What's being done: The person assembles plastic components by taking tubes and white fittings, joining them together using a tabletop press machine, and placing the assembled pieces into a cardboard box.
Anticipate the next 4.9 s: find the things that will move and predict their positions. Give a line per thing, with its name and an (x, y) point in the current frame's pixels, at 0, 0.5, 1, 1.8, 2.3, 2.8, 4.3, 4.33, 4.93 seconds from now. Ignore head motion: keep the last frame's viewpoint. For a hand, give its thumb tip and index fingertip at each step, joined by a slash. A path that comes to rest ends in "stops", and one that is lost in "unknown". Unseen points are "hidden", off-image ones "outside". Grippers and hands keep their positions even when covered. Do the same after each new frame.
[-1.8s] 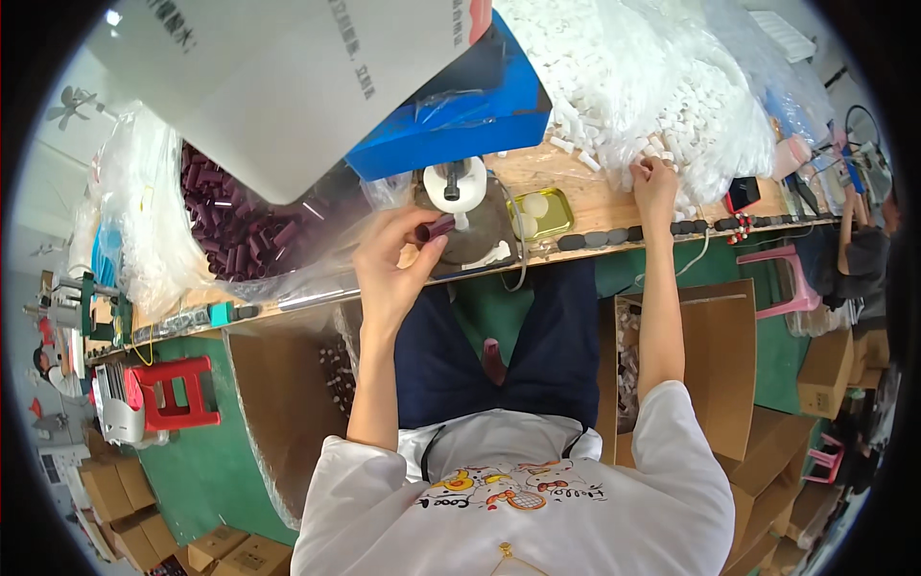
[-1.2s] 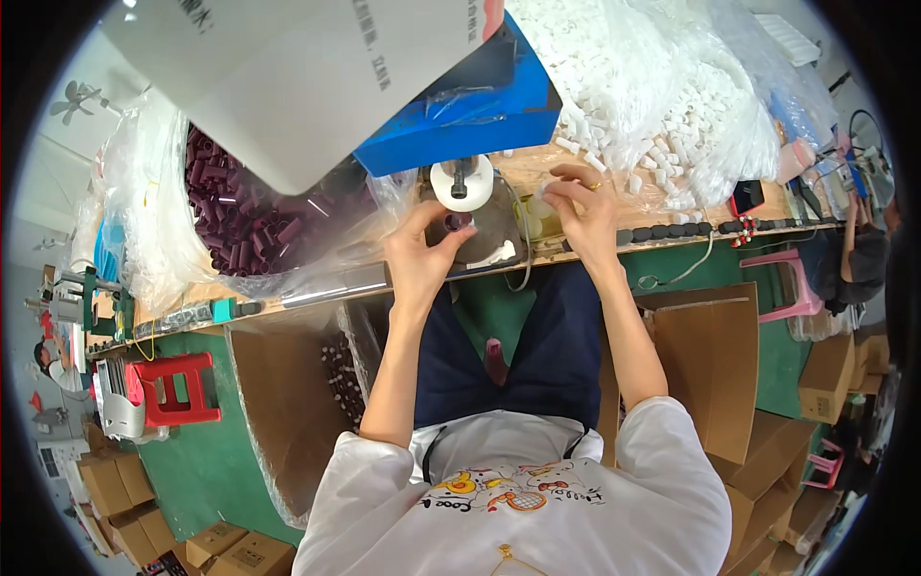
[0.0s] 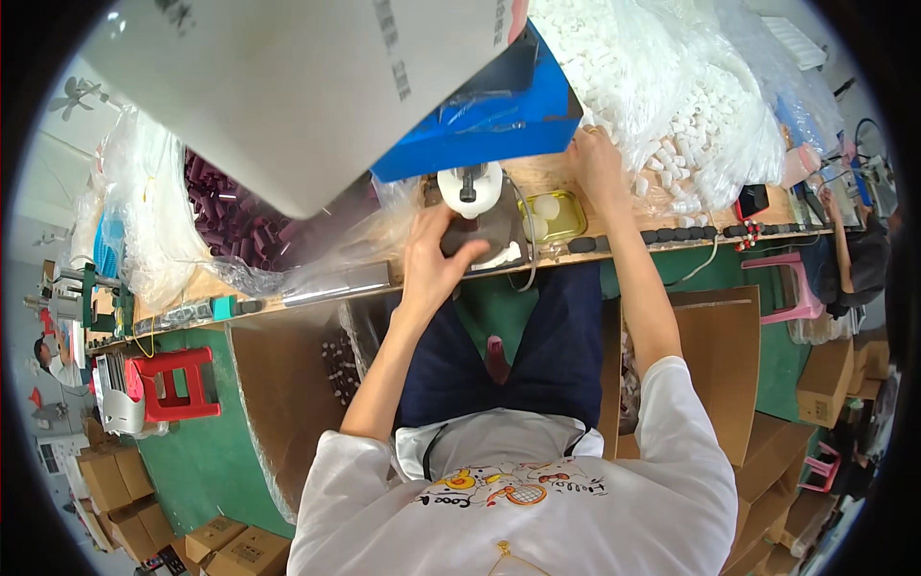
white plastic fitting: hidden (520, 168) (469, 214) (471, 221) hidden hidden hidden hidden hidden
purple tube: hidden hidden hidden (421, 225) (467, 223) hidden (462, 222) stops
white plastic fitting: hidden hidden hidden hidden hidden hidden (594, 159) (594, 155) (513, 197)
left hand: (481, 241)/(466, 211) (489, 232)/(474, 212) (347, 246)/(352, 238) (427, 241)/(411, 212) (486, 229)/(467, 213) (479, 235)/(472, 206) (481, 230)/(469, 207) stops
right hand: (575, 146)/(572, 138) (516, 179)/(517, 163) (468, 223)/(469, 203) (566, 197)/(564, 193) (560, 196)/(564, 178) (479, 223)/(471, 210) (600, 163)/(598, 150) (600, 161)/(599, 148) (513, 201)/(509, 191)

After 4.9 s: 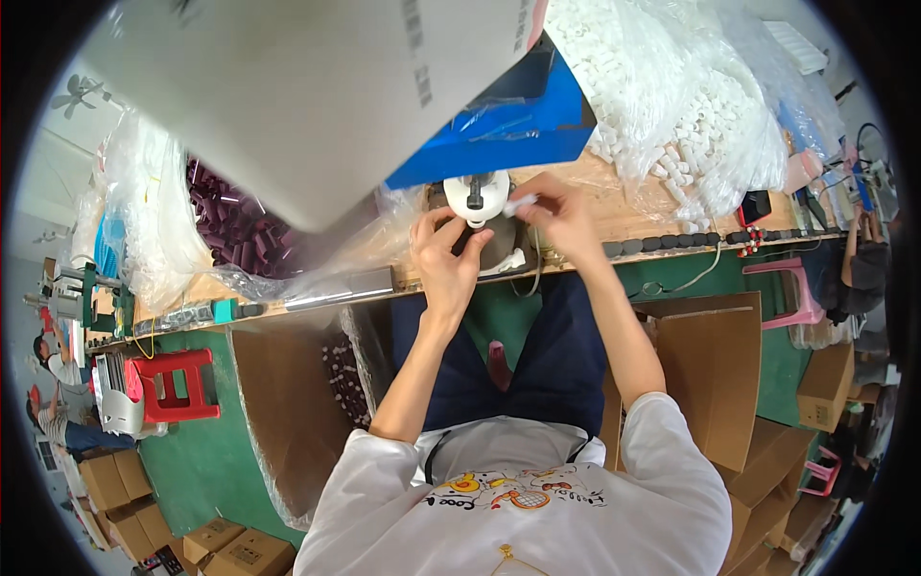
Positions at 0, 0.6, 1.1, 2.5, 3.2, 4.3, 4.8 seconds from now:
white plastic fitting: (518, 204) (491, 217) (468, 229) (480, 229) hidden hidden hidden
purple tube: hidden hidden hidden (454, 222) hidden (482, 223) (480, 228)
white plastic fitting: hidden hidden hidden (551, 209) hidden (523, 168) (660, 280)
left hand: (485, 235)/(475, 218) (484, 238)/(467, 216) (301, 245)/(281, 218) (473, 231)/(462, 212) (487, 241)/(478, 219) (483, 237)/(481, 224) (470, 247)/(445, 212)
right hand: (518, 208)/(514, 199) (489, 236)/(485, 220) (466, 234)/(465, 213) (559, 214)/(560, 206) (486, 229)/(474, 219) (527, 175)/(519, 160) (659, 284)/(663, 261)

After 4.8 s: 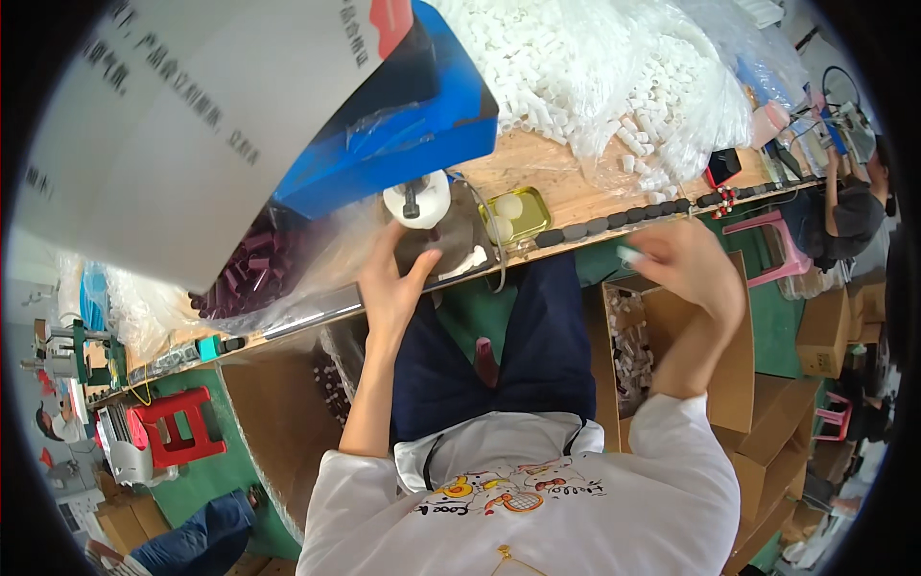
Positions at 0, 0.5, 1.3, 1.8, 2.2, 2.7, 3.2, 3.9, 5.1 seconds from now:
left hand: (429, 251)/(400, 220) (391, 264)/(374, 242) (419, 301)/(417, 285) (461, 306)/(463, 291) (440, 313)/(442, 300) (435, 313)/(439, 303) (461, 312)/(466, 302) (428, 245)/(415, 232) (284, 351)/(264, 331)
right hand: (625, 259)/(628, 235) (512, 75)/(517, 52) (517, 130)/(520, 122) (619, 191)/(624, 189) (651, 151)/(654, 143) (658, 81)/(674, 79) (618, 109)/(627, 101) (561, 211)/(567, 203) (439, 226)/(435, 210)

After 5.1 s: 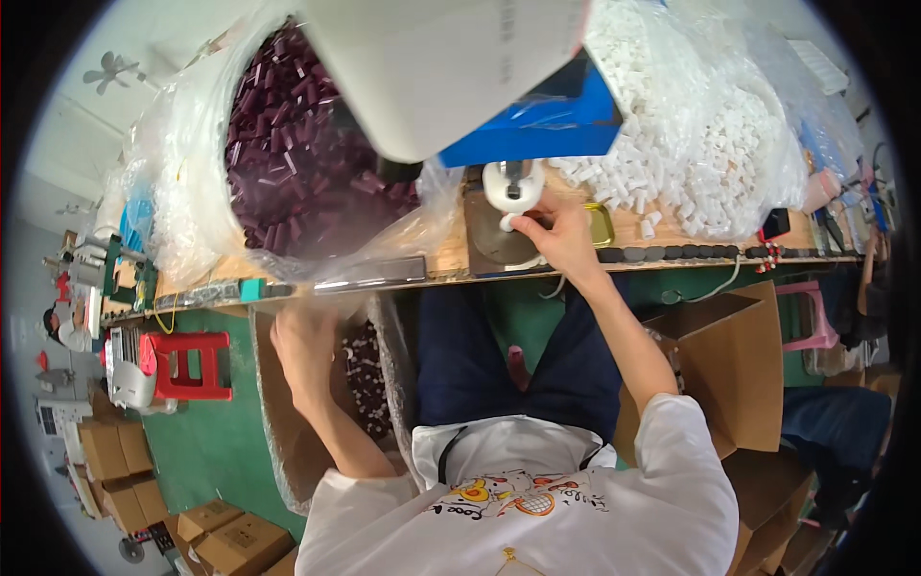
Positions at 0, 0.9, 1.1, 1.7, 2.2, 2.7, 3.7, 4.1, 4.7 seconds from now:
white plastic fitting: hidden hidden (637, 198) (637, 221) (551, 201) hidden hidden hidden hidden
white plastic fitting: hidden hidden hidden hidden hidden hidden (658, 208) (504, 222) (509, 223)
left hand: (332, 308)/(317, 285) (464, 222)/(460, 196) (496, 232)/(503, 211) (510, 233)/(499, 217) (510, 234)/(498, 217) (505, 232)/(496, 213) (358, 294)/(336, 275) (351, 203)/(331, 207) (503, 219)/(493, 196)
right hand: (513, 222)/(512, 207) (618, 196)/(620, 182) (638, 200)/(639, 188) (635, 226)/(641, 218) (552, 207)/(556, 191) (521, 228)/(506, 212) (635, 201)/(632, 186) (501, 234)/(503, 217) (658, 198)/(665, 208)

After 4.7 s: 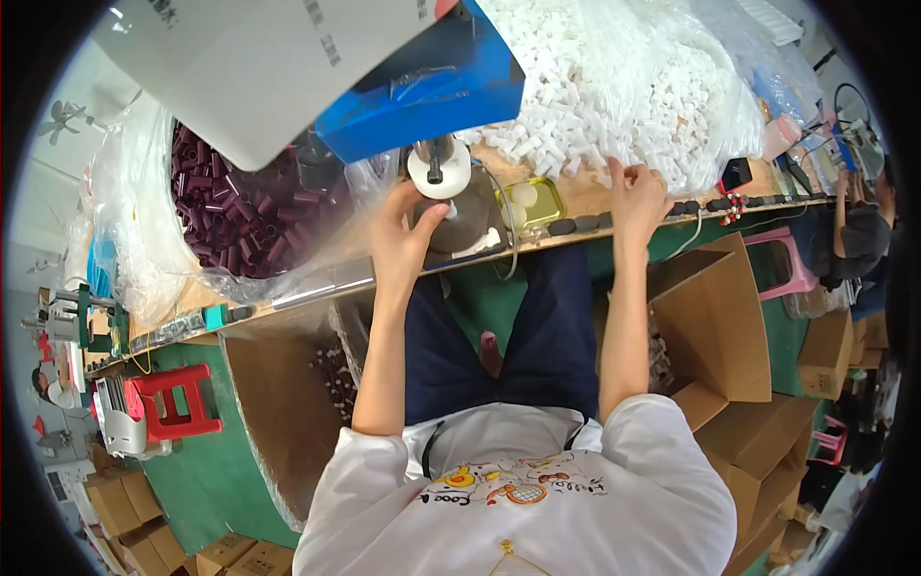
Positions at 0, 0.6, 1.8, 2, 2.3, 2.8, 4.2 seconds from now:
white plastic fitting: hidden hidden hidden (590, 174) (511, 181) (446, 208) (446, 212)
left hand: (443, 208)/(431, 186) (453, 218)/(439, 200) (443, 226)/(435, 200) (444, 235)/(425, 204) (454, 220)/(441, 204) (287, 291)/(269, 273) (416, 228)/(397, 194)
right hand: (604, 162)/(614, 173) (533, 188)/(534, 183) (572, 166)/(579, 165) (590, 175)/(594, 167) (510, 187)/(509, 174) (450, 216)/(448, 201) (587, 168)/(594, 157)

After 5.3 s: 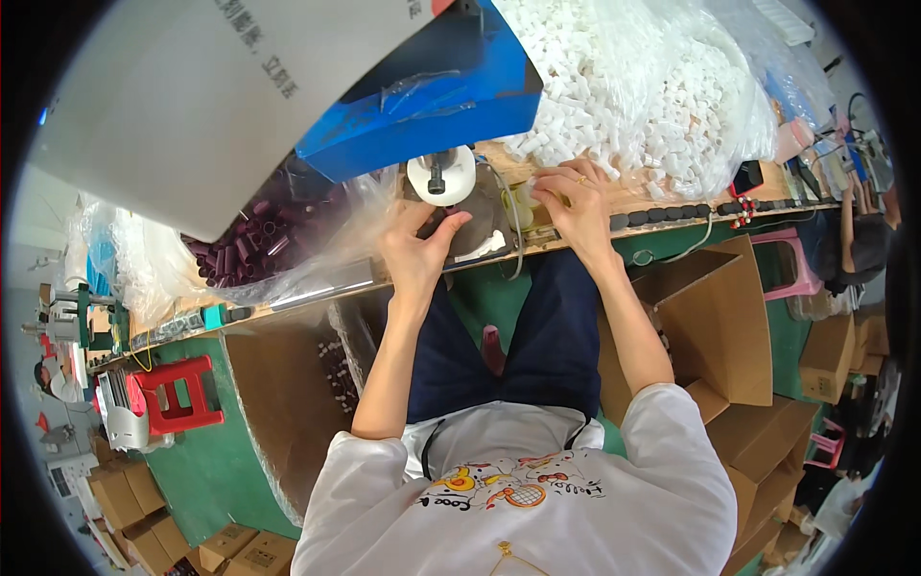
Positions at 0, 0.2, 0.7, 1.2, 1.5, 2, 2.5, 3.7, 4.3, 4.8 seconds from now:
white plastic fitting: (530, 187) (486, 183) hidden hidden hidden hidden hidden hidden hidden hidden
white plastic fitting: hidden hidden hidden hidden (546, 172) (449, 208) (449, 213) hidden hidden hidden
purple tube: hidden hidden hidden hidden hidden hidden (279, 250) (441, 215) stops
left hand: (463, 217)/(443, 200) (466, 220)/(452, 201) (461, 215)/(446, 204) (460, 237)/(425, 202) (458, 213)/(446, 197) (290, 296)/(285, 269) (300, 241)/(293, 218) (464, 214)/(444, 210) stops
right hand: (534, 193)/(537, 185) (489, 190)/(486, 171) (459, 207)/(449, 198) (592, 174)/(599, 167) (538, 179)/(538, 163) (453, 217)/(455, 202) (453, 218)/(451, 202) (538, 191)/(535, 178) (467, 207)/(454, 192) (571, 182)/(575, 170)

